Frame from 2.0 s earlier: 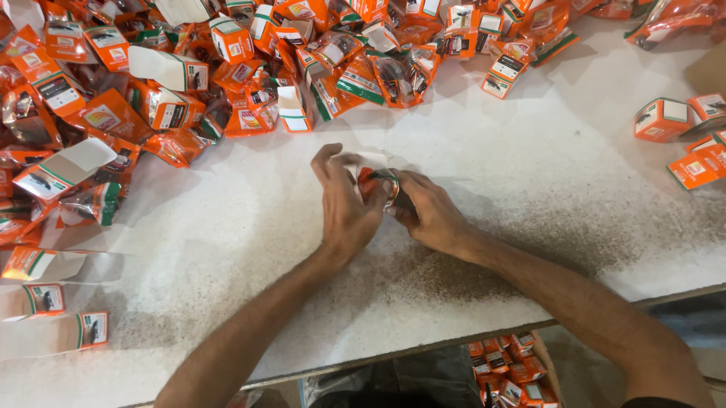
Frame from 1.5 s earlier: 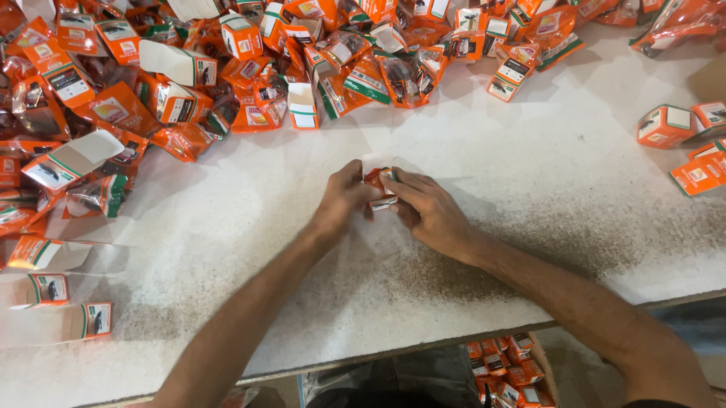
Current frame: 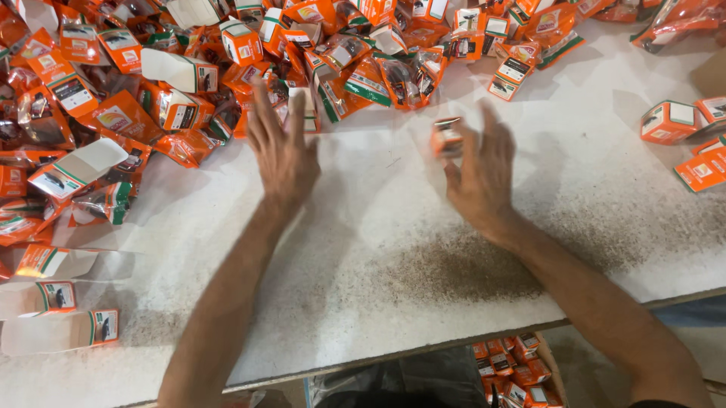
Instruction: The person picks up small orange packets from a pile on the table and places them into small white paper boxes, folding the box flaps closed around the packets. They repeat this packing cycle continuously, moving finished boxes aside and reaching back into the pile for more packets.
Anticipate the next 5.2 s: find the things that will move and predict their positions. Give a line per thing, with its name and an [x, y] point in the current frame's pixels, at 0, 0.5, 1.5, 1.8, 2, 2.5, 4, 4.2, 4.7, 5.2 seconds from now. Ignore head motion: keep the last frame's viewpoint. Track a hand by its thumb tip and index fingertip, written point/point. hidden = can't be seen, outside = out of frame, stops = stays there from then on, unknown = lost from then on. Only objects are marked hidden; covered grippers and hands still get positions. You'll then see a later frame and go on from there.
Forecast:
small orange and white box: [447, 138] [510, 100] stops
small orange and white box: [304, 111] [416, 161] [388, 188] [386, 188] [382, 188] [381, 191] [469, 98] stops
small orange and white box: [177, 71] [177, 71] [177, 71] [177, 71] [177, 71] [177, 71] [187, 59] [365, 181] [384, 192] [383, 196]
orange plastic packet: [337, 96] [336, 86] [395, 194] [388, 192] [382, 191] hidden hidden hidden hidden hidden
orange plastic packet: hidden hidden hidden hidden hidden hidden [273, 95] [273, 95] [287, 107] [297, 161]
left hand: [320, 143]/[311, 108] [360, 105]/[349, 78] [390, 209]/[390, 180] [382, 186]/[375, 170] [379, 188]/[377, 169] [375, 191]/[378, 182] [186, 48]/[172, 36] [339, 141]/[342, 125] [301, 148]/[295, 123] [317, 171]/[304, 151]
right hand: [427, 168]/[444, 133] [403, 187]/[419, 148] [386, 220]/[391, 181] [386, 222]/[392, 178] [387, 220]/[395, 173] [391, 217]/[390, 189] [394, 198]/[411, 145] [389, 212]/[407, 149] [385, 217]/[387, 175] [384, 224]/[384, 185]

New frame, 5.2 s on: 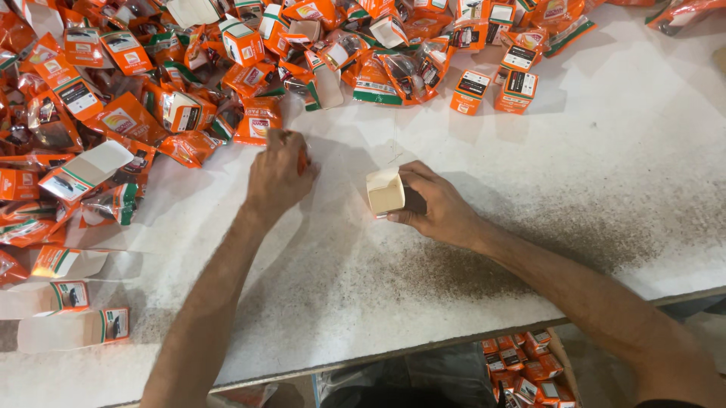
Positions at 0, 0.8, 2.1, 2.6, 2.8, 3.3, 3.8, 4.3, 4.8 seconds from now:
small orange and white box: [386, 193] [383, 185] [386, 198] [388, 193] [386, 195] [440, 142] [510, 116] stops
small orange and white box: [326, 82] [326, 82] [326, 82] [326, 82] [326, 82] [326, 82] [374, 122] [415, 154] [399, 182]
orange plastic packet: [299, 159] [382, 188] hidden hidden hidden hidden hidden hidden hidden
orange plastic packet: hidden hidden hidden hidden hidden hidden hidden [378, 68] [337, 159]
left hand: [320, 168]/[306, 148] [374, 206]/[383, 183] [378, 191]/[386, 174] [382, 209]/[382, 197] [370, 218]/[379, 209] [362, 154]/[360, 131] [340, 103]/[341, 92] [384, 114]/[382, 87] [344, 180]/[342, 151]
right hand: [388, 220]/[387, 181] [384, 224]/[386, 187] [390, 217]/[398, 187] [389, 217]/[407, 176] [387, 218]/[399, 173] [424, 168]/[444, 114] [413, 182]/[443, 121] [415, 184]/[430, 140] [396, 210]/[404, 172]

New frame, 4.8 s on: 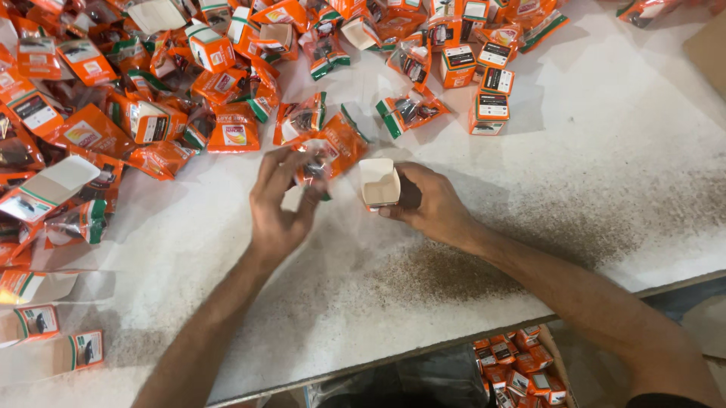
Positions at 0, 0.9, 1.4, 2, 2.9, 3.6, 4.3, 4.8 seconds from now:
small orange and white box: [489, 113] [489, 113] [489, 113] [489, 113] [489, 113] [548, 111] [649, 107] [603, 138]
small orange and white box: [380, 185] [373, 183] [372, 185] [371, 189] [375, 200] [484, 103] hidden hidden
small orange and white box: [493, 56] [493, 56] [493, 56] [493, 56] [493, 56] [493, 56] [654, 62] hidden
orange plastic packet: [314, 164] [367, 179] [378, 196] hidden hidden hidden hidden hidden
left hand: [323, 185]/[318, 156] [374, 203]/[379, 187] [372, 203]/[370, 182] [371, 187]/[369, 178] [378, 216]/[380, 197] [362, 223]/[358, 192] [370, 230]/[370, 196] [366, 235]/[367, 198]
right hand: [379, 213]/[384, 174] [380, 223]/[380, 165] [378, 223]/[380, 170] [382, 220]/[385, 181] [385, 218]/[401, 187] [475, 117]/[491, 75] [562, 84]/[572, 53] outside

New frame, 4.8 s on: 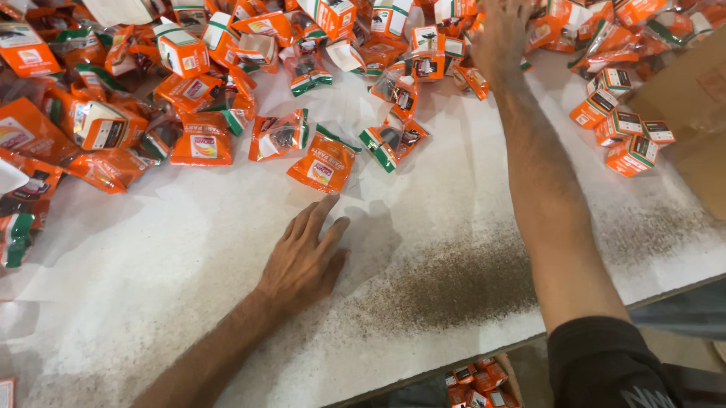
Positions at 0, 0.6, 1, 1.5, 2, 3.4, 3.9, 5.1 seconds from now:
small orange and white box: hidden [412, 195] [412, 197] [408, 201] [414, 180] [613, 109] stops
small orange and white box: hidden hidden hidden hidden hidden [417, 200] [373, 222] [371, 235]
orange plastic packet: [394, 139] [394, 139] [394, 139] [394, 139] [394, 139] [337, 158] [368, 220] hidden
left hand: [341, 257]/[345, 220] [345, 251]/[347, 220] [345, 251]/[346, 221] [345, 250]/[345, 221] [344, 248]/[345, 222] [336, 175]/[326, 145] [367, 235]/[364, 217] [367, 255]/[368, 226]
right hand: [469, 25]/outside [411, 217]/[410, 192] [423, 204]/[423, 195] [409, 221]/[410, 204] [412, 205]/[407, 183] [398, 225]/[409, 180] [369, 249]/[370, 207] [374, 246]/[383, 214]

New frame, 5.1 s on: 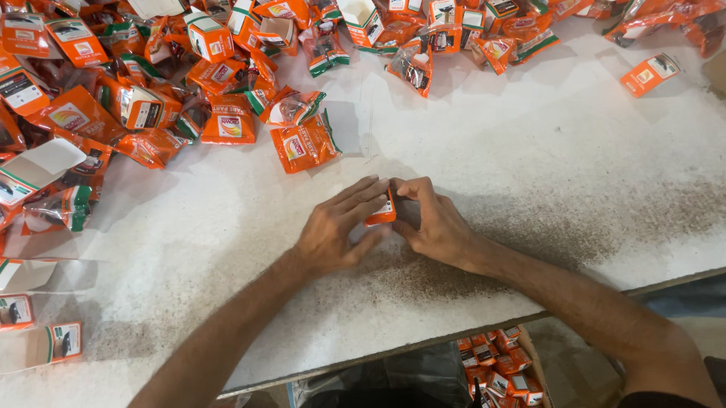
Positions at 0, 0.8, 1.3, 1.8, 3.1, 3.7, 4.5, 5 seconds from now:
small orange and white box: [380, 205] [491, 92] stops
small orange and white box: [361, 20] [360, 15] [403, 179] [386, 191] [368, 195] [375, 198] [518, 81] [518, 81]
small orange and white box: [209, 36] [209, 36] [209, 36] [209, 36] [209, 36] [209, 36] [211, 25] [387, 176]
orange plastic packet: [304, 144] [304, 144] [303, 135] [333, 193] [373, 195] hidden hidden hidden
left hand: [382, 230]/[383, 202] [361, 59]/[371, 2] [349, 166]/[351, 130] [347, 213]/[349, 189] [351, 189]/[357, 191] [372, 208]/[371, 195] [230, 34]/[207, 5] [295, 125]/[315, 94]
right hand: [391, 222]/[399, 191] [432, 180]/[438, 137] [396, 203]/[402, 159] [386, 218]/[393, 175] [377, 219]/[371, 192] [379, 218]/[385, 189] [391, 188]/[406, 142] [382, 201]/[388, 159]

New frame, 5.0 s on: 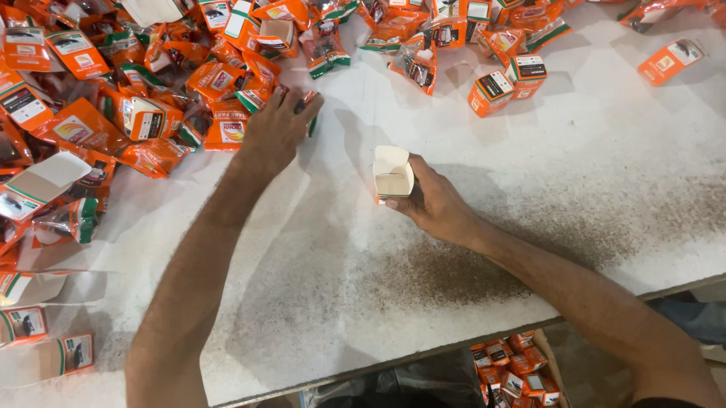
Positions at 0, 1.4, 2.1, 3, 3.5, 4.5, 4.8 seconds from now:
small orange and white box: [392, 177] [375, 188] [381, 196] [474, 107] stops
small orange and white box: [278, 36] [278, 36] [278, 36] [273, 35] [404, 164] [407, 175] [391, 144]
orange plastic packet: [299, 109] [371, 189] hidden hidden hidden hidden hidden
orange plastic packet: hidden hidden hidden hidden hidden [313, 149] [345, 215]
left hand: [297, 127]/[317, 95] [369, 189]/[372, 180] [380, 216]/[378, 193] [278, 58]/[282, 21] [386, 93]/[388, 77] [310, 166]/[320, 140] [348, 214]/[339, 186]
right hand: [388, 203]/[393, 159] [387, 219]/[380, 181] [388, 212]/[401, 177] [406, 192]/[411, 150] [419, 175]/[415, 135] [401, 175]/[388, 159] [415, 130]/[407, 109]

